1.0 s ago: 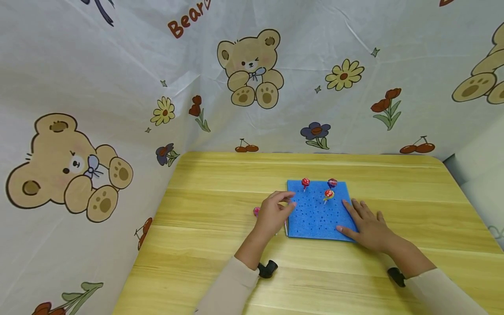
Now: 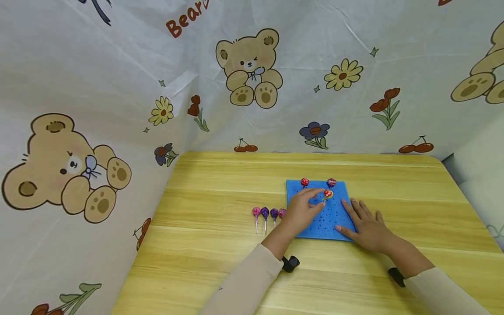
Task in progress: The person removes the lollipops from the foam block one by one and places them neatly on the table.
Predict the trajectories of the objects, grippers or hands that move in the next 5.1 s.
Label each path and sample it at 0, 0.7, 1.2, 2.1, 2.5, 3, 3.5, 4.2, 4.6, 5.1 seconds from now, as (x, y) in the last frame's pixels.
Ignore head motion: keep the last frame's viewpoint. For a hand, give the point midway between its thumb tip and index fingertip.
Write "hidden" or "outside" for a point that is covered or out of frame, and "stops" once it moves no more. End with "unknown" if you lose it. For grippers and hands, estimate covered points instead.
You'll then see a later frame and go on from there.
yellow-wrapped lollipop: (328, 194) (330, 196) (330, 199) (326, 197) (324, 196) (316, 193) (301, 190) (274, 188) (260, 189) (249, 193)
left hand: (330, 196) (336, 197) (338, 200) (335, 197) (332, 195) (323, 193) (310, 189) (281, 186) (266, 187) (255, 193)

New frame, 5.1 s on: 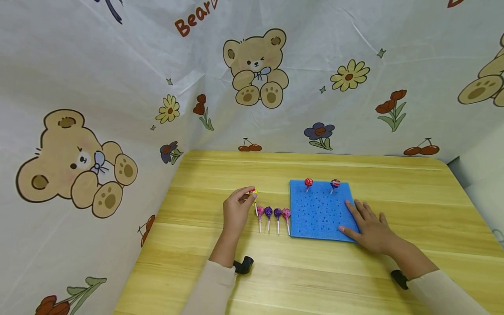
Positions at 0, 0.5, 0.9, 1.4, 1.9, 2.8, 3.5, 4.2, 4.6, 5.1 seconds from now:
yellow-wrapped lollipop: (254, 192) (250, 200) (249, 204) (250, 210) stops
left hand: (260, 192) (255, 198) (254, 202) (255, 208) (258, 210) (253, 202) (268, 191) (293, 188) (305, 185) (311, 182)

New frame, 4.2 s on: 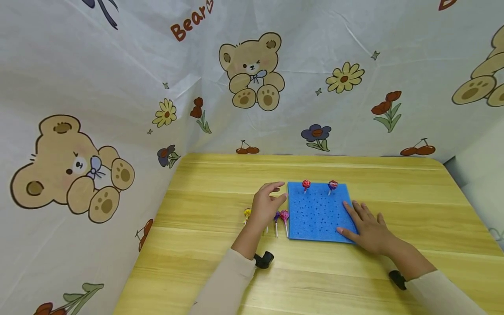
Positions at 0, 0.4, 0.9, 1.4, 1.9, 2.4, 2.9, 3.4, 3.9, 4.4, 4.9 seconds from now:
red-wrapped lollipop: (306, 184) (306, 184) (306, 184) (306, 183) (307, 182) (306, 179) (303, 178) (293, 179) (281, 181) (265, 184) (245, 186)
left hand: (290, 189) (303, 186) (309, 183) (313, 183) (313, 181) (312, 180) (309, 178) (300, 178) (288, 180) (271, 183) (251, 184)

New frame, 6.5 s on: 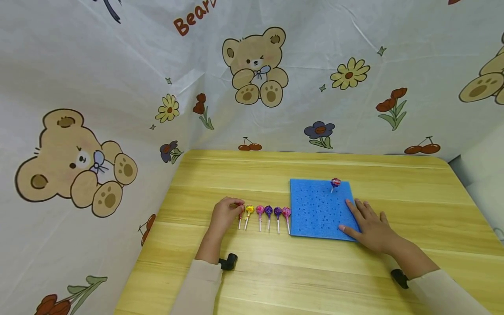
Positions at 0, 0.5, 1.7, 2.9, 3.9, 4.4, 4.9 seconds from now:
left hand: (248, 206) (248, 206) (250, 192) (282, 185) (319, 185) (334, 183) (345, 184)

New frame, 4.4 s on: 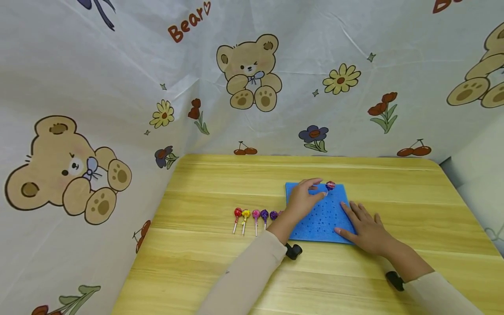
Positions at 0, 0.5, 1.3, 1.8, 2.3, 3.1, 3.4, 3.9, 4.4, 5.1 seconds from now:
purple-wrapped lollipop: (330, 186) (330, 186) (329, 186) (331, 181) (328, 184) (321, 184) (315, 184) (301, 183) (282, 182) (251, 188)
left hand: (329, 186) (339, 186) (337, 186) (339, 181) (337, 183) (330, 182) (323, 183) (309, 182) (289, 181) (257, 186)

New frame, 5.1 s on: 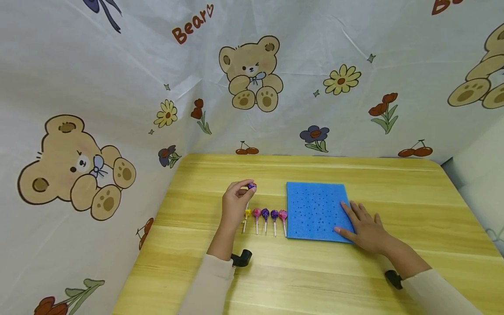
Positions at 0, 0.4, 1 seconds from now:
purple-wrapped lollipop: (252, 186) (239, 193) (230, 206)
left hand: (258, 185) (243, 193) (235, 206)

